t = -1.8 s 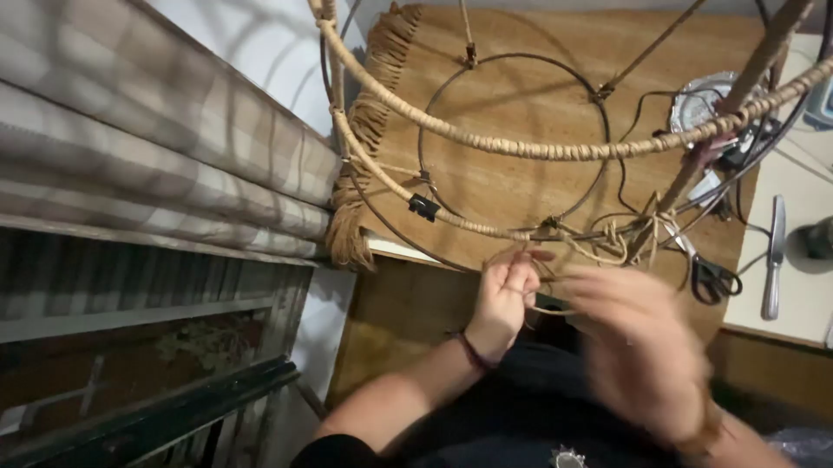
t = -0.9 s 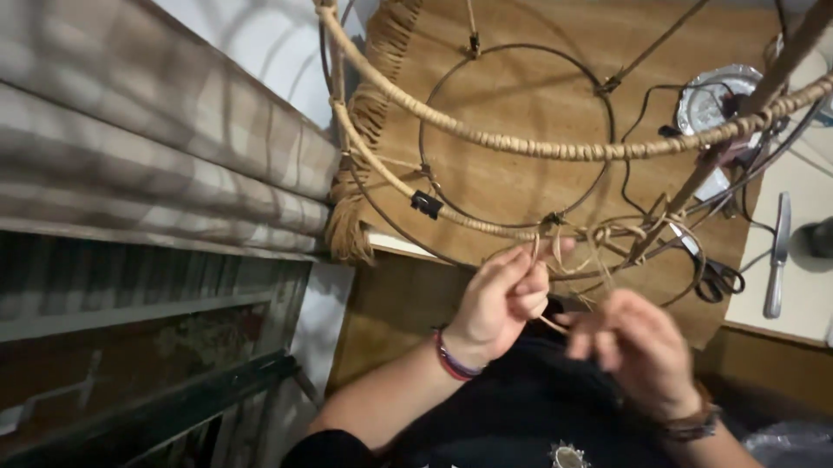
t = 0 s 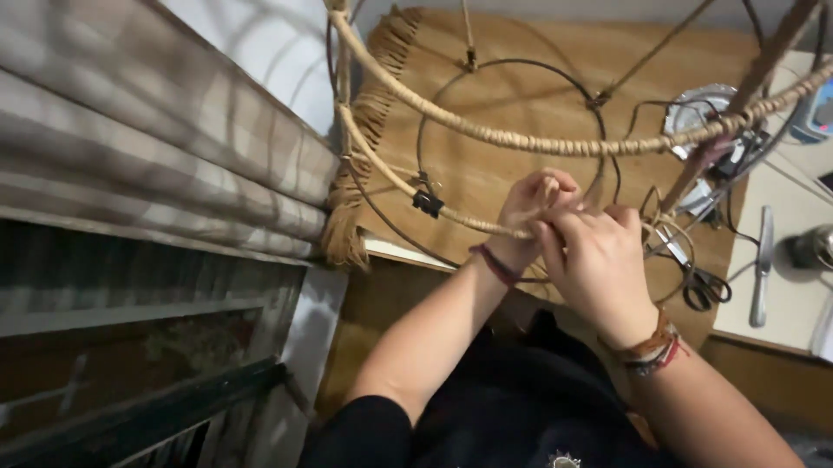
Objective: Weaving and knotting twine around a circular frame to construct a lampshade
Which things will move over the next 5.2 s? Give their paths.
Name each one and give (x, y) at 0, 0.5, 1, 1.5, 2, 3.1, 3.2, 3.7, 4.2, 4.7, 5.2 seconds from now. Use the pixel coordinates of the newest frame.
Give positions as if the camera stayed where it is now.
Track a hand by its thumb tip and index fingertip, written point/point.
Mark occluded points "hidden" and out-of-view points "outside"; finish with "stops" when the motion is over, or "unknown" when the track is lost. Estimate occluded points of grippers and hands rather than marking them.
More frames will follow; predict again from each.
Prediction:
black binder clip: (427, 204) (427, 204) (427, 204) (473, 212) (527, 225) (525, 236) stops
strand of tan twine: (549, 202) (553, 257) (605, 235) (618, 235) (557, 266) (599, 260) (593, 261) (620, 286) (584, 244) (656, 255) (587, 295)
left hand: (550, 202)/(572, 183) (521, 254)/(552, 257) (517, 258)/(530, 257) (523, 253)/(527, 266) (526, 247)/(536, 256) (586, 268)/(598, 223) (568, 269)/(566, 227) (604, 345)/(609, 364) (603, 311)/(637, 320) (653, 283)/(648, 281) (579, 306)/(633, 284)
right hand: (538, 226)/(546, 228) (550, 299)/(544, 296) (454, 246)/(474, 191) (479, 218)/(489, 208) (533, 223)/(543, 212) (681, 287)/(632, 278) (654, 303)/(636, 317) (613, 319)/(575, 291) (578, 339)/(570, 345) (619, 329)/(614, 318) (576, 385)/(590, 396)

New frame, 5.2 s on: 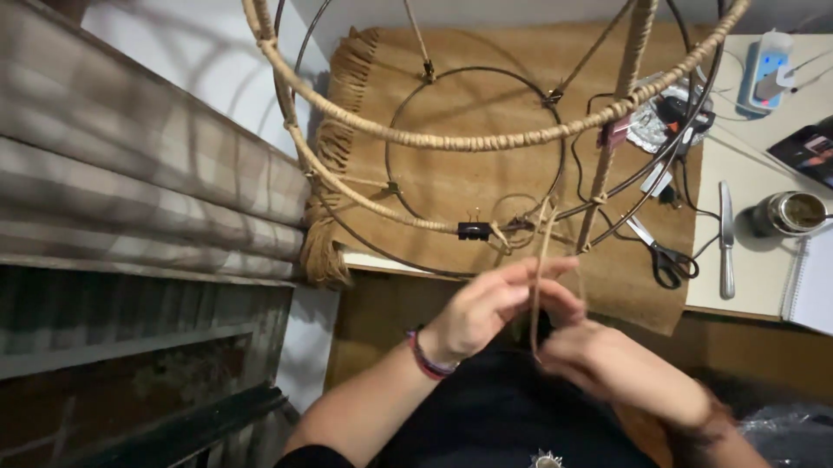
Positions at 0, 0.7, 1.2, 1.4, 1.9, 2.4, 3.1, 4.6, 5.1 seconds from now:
strand of tan twine: (539, 279) (554, 233) (575, 257) (546, 232) (552, 245) (547, 231) (546, 249) (537, 252) (552, 254)
left hand: (526, 289)/(575, 264) (493, 332)/(489, 342) (509, 328)/(549, 321) (537, 302)/(566, 305) (527, 247)/(519, 221) (532, 228)/(522, 235) (571, 309)/(582, 298) (494, 347)/(496, 356) (512, 339)/(532, 334)
right hand: (541, 369)/(557, 379) (629, 297)/(587, 271) (614, 314)/(585, 316) (547, 338)/(532, 335) (555, 358)/(560, 357) (532, 254)/(522, 254) (537, 317)/(528, 304) (639, 281)/(581, 266) (592, 324)/(563, 339)

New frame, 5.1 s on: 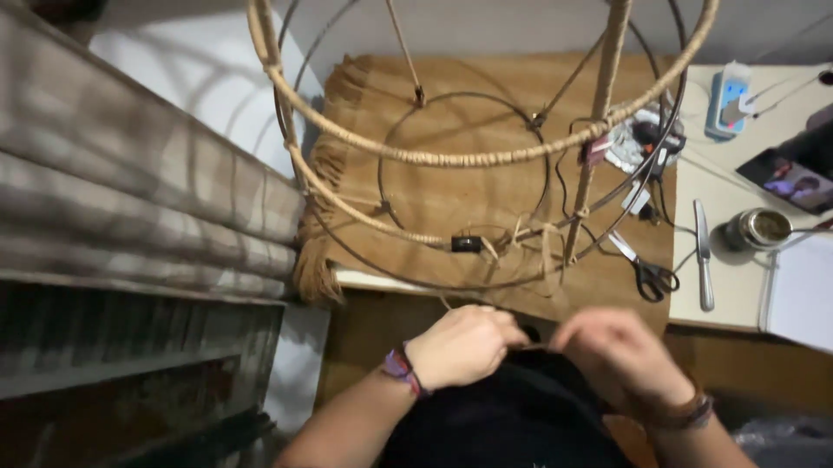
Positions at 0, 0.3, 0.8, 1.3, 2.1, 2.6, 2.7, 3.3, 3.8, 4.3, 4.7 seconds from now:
strand of tan twine: (543, 266) (552, 256) (537, 263) (527, 264) (529, 259) (553, 283) (551, 266) (543, 263) (547, 278) (545, 273) (549, 254)
left hand: (506, 349)/(525, 345) (535, 242)/(523, 231) (536, 302)/(528, 285) (528, 315)/(528, 339) (531, 301)/(575, 290) (555, 387)/(548, 392) (510, 359)/(521, 365) (537, 306)/(573, 294) (534, 265)/(542, 247) (556, 331)/(546, 328) (512, 304)/(517, 310)
right hand: (582, 332)/(556, 348) (538, 343)/(527, 334) (578, 275)/(534, 267) (534, 340)/(518, 338) (526, 361)/(531, 378) (586, 328)/(543, 315) (619, 313)/(575, 306) (542, 353)/(543, 360) (578, 364)/(574, 367) (572, 263)/(554, 281) (587, 260)/(562, 285)

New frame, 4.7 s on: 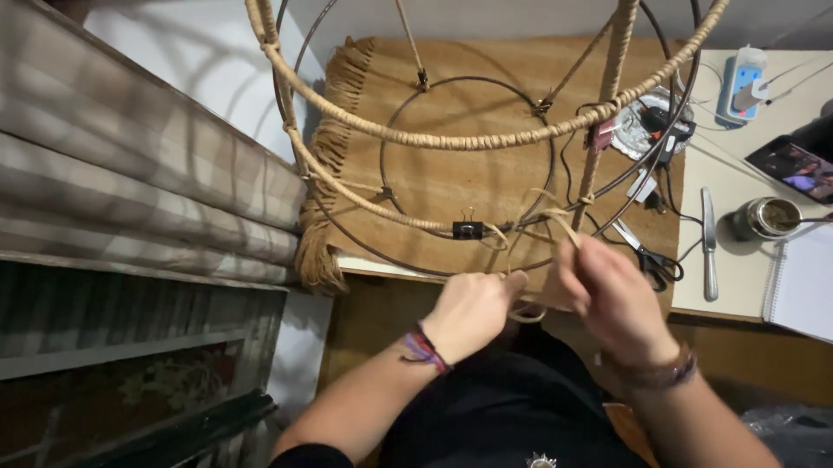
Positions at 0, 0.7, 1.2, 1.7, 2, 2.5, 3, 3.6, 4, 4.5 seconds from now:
strand of tan twine: (547, 241) (539, 243) (554, 267) (556, 255) (542, 270) (547, 254) (539, 246) (517, 239) (556, 269) (595, 255)
left hand: (509, 291)/(514, 296) (537, 296)/(569, 302) (549, 380)/(552, 383) (500, 333)/(523, 332) (527, 353)/(533, 364) (498, 335)/(511, 345) (513, 350)/(517, 355) (544, 322)/(550, 307) (536, 293)/(560, 252) (538, 270)/(547, 241)
right hand: (585, 246)/(559, 271) (535, 335)/(519, 334) (575, 308)/(532, 296) (606, 303)/(572, 308) (578, 309)/(538, 287) (552, 297)/(533, 274) (551, 318)/(521, 291) (536, 241)/(534, 231) (593, 346)/(580, 341) (678, 269)/(651, 268)

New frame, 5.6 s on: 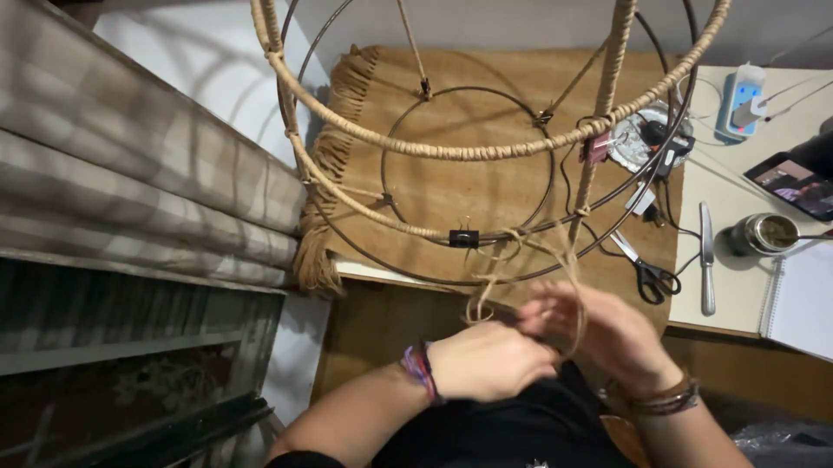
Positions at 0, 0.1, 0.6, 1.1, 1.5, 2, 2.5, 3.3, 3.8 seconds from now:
strand of tan twine: (553, 266) (549, 245) (550, 266) (541, 271) (530, 265) (562, 273) (543, 276) (534, 271) (525, 273)
left hand: (554, 373)/(541, 371) (550, 340)/(545, 325) (561, 358)/(551, 354) (535, 329)/(536, 348) (526, 296)/(561, 294) (551, 364)/(570, 386) (510, 367)/(513, 364) (525, 362)/(555, 361) (538, 346)/(569, 319)
right hand: (576, 295)/(529, 290) (619, 277)/(582, 306) (538, 364)/(514, 305) (535, 337)/(524, 346) (529, 352)/(516, 350) (563, 338)/(532, 317) (626, 309)/(580, 307) (616, 305)/(555, 298) (565, 355)/(559, 371)

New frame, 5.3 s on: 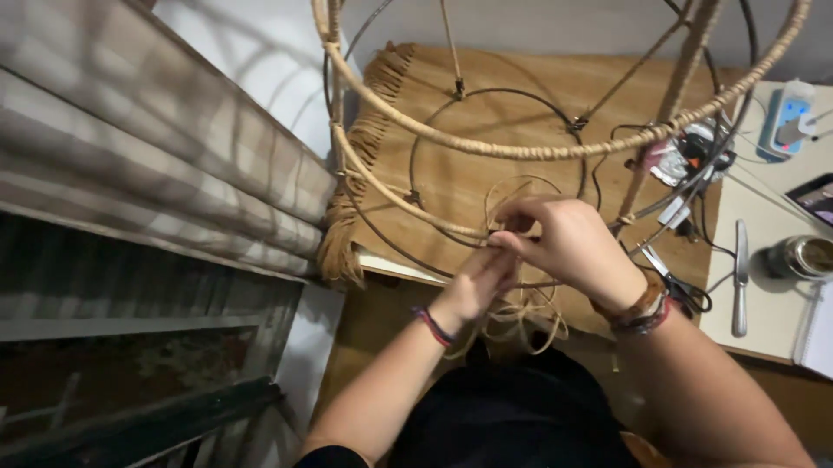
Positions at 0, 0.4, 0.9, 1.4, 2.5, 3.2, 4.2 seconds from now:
black binder clip: (496, 230) (445, 219) (438, 223) stops
strand of tan twine: (525, 309) (521, 304) (508, 228) (519, 243) (521, 271) (545, 282) (541, 293)
left hand: (515, 245)/(521, 278) (507, 262)/(520, 274) (521, 239)/(534, 257) (494, 243)/(481, 216) (555, 306)/(522, 318) (548, 304)/(512, 301) (505, 272)/(512, 297)
right hand: (496, 238)/(502, 220) (435, 209)/(446, 199) (518, 190)/(529, 225) (564, 255)/(546, 263) (548, 330)/(537, 297) (612, 293)/(606, 262) (610, 308)/(631, 305)

